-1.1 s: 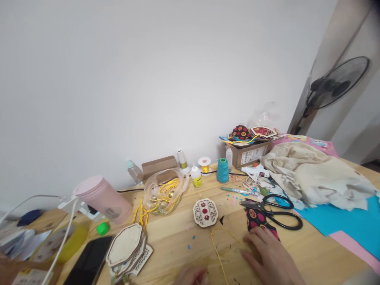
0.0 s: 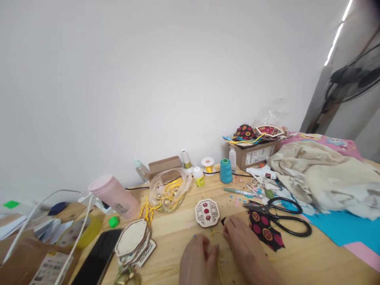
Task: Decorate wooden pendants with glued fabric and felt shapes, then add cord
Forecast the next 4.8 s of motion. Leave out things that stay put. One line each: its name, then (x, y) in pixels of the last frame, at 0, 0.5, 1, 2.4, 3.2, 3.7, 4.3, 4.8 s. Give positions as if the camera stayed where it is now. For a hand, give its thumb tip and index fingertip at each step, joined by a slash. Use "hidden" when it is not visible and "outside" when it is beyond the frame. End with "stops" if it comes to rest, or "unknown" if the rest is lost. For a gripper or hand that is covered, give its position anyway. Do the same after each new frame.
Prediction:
yellow pendant cord: (216, 241) (215, 243) (209, 248) (208, 237) (208, 241) (218, 245) (210, 234) (211, 233)
left hand: (210, 244)/(211, 248) (212, 236)/(215, 248) (214, 233)/(214, 243) (211, 237)/(213, 249) (209, 240)/(212, 237) (210, 231)/(211, 236) (212, 233)/(219, 232) (212, 231)/(218, 231)
right hand: (231, 229)/(226, 235) (222, 241)/(220, 244) (222, 246)/(220, 249) (218, 235)/(214, 239) (216, 233)/(214, 238) (218, 233)/(213, 237) (218, 234)/(213, 236) (218, 231)/(215, 236)

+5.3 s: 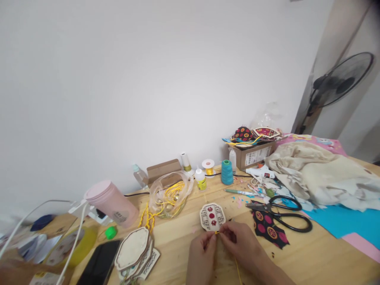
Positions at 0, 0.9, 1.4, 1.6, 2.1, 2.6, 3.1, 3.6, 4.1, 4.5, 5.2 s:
yellow pendant cord: (217, 234) (222, 246) (212, 249) (213, 248) (212, 247) (225, 246) (226, 248) (229, 252) (233, 253) (234, 256) (228, 250)
left hand: (217, 233)/(223, 230) (208, 259)/(209, 245) (107, 271)/(83, 270) (107, 269)/(79, 267) (150, 268)/(152, 257) (214, 244)/(216, 241) (215, 237)/(221, 237) (218, 234)/(220, 236) (219, 232)/(219, 234) (218, 233)/(219, 235) (221, 234)/(221, 238)
right hand: (224, 233)/(220, 238) (220, 235)/(218, 240) (220, 236)/(218, 241) (219, 236)/(218, 241) (219, 236)/(218, 239) (221, 234)/(216, 232) (222, 233)/(217, 229) (222, 234)/(217, 229) (225, 232)/(219, 227) (224, 230)/(218, 227) (225, 234)/(218, 236)

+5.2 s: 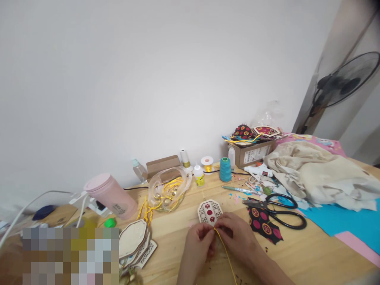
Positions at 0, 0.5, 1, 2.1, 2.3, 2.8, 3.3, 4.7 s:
left hand: (217, 228)/(216, 232) (220, 227)/(221, 236) (219, 227)/(222, 238) (219, 230)/(223, 230) (220, 231)/(224, 231) (222, 230)/(223, 232) (223, 226)/(224, 237) (221, 229)/(223, 233)
right hand: (220, 229)/(214, 231) (219, 228)/(213, 231) (220, 226)/(216, 231) (222, 230)/(221, 235) (224, 231)/(222, 235) (227, 228)/(221, 228) (223, 227)/(225, 233) (225, 228)/(224, 234)

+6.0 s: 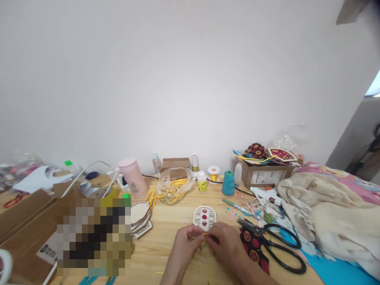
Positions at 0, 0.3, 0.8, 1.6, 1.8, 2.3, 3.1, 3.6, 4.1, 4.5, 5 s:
yellow pendant cord: (205, 240) (206, 242) (203, 238) (203, 239) (203, 241) (202, 241) (201, 247) (201, 246) (199, 238) (201, 241) (203, 237)
left hand: (209, 236)/(206, 235) (209, 235)/(205, 233) (206, 233)/(205, 230) (206, 232)/(203, 225) (206, 232)/(203, 225) (204, 229)/(200, 222) (203, 228)/(198, 219) (204, 228)/(197, 220) (201, 226)/(195, 217) (203, 227)/(196, 220) (203, 230)/(196, 221)
right hand: (208, 235)/(207, 241) (209, 235)/(208, 237) (208, 235)/(205, 236) (207, 234)/(206, 235) (208, 233)/(204, 234) (210, 233)/(205, 234) (203, 235)/(204, 237) (206, 235)/(207, 242) (202, 236)/(205, 238) (208, 230)/(204, 234) (222, 220)/(219, 216)

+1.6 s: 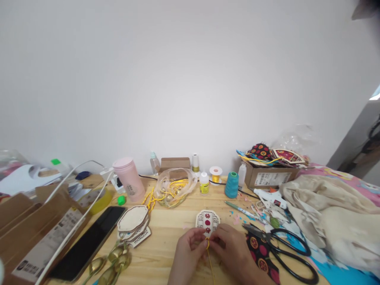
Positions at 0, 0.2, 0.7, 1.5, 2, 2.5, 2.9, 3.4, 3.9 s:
yellow pendant cord: (208, 248) (208, 250) (207, 251) (206, 257) (205, 256) (202, 246) (205, 250) (208, 247) (227, 252)
left hand: (211, 240)/(206, 231) (212, 241)/(207, 232) (209, 237)/(204, 228) (208, 236)/(200, 224) (209, 237)/(199, 225) (205, 233)/(197, 222) (208, 234)/(199, 225) (207, 238)/(199, 226) (205, 239)/(199, 227)
right hand: (211, 241)/(210, 242) (213, 240)/(208, 241) (215, 241)/(209, 242) (208, 244)/(209, 245) (210, 243)/(212, 250) (206, 244)/(209, 247) (213, 238)/(208, 242) (231, 229)/(227, 224) (265, 218)/(240, 226)

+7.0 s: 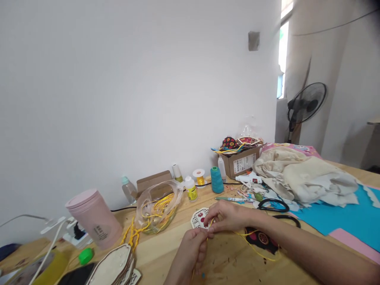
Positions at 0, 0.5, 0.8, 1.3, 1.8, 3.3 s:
left hand: (209, 229)/(212, 237) (211, 231)/(209, 236) (209, 227)/(208, 236) (209, 225)/(207, 235) (209, 224)/(207, 234) (208, 227)/(205, 230)

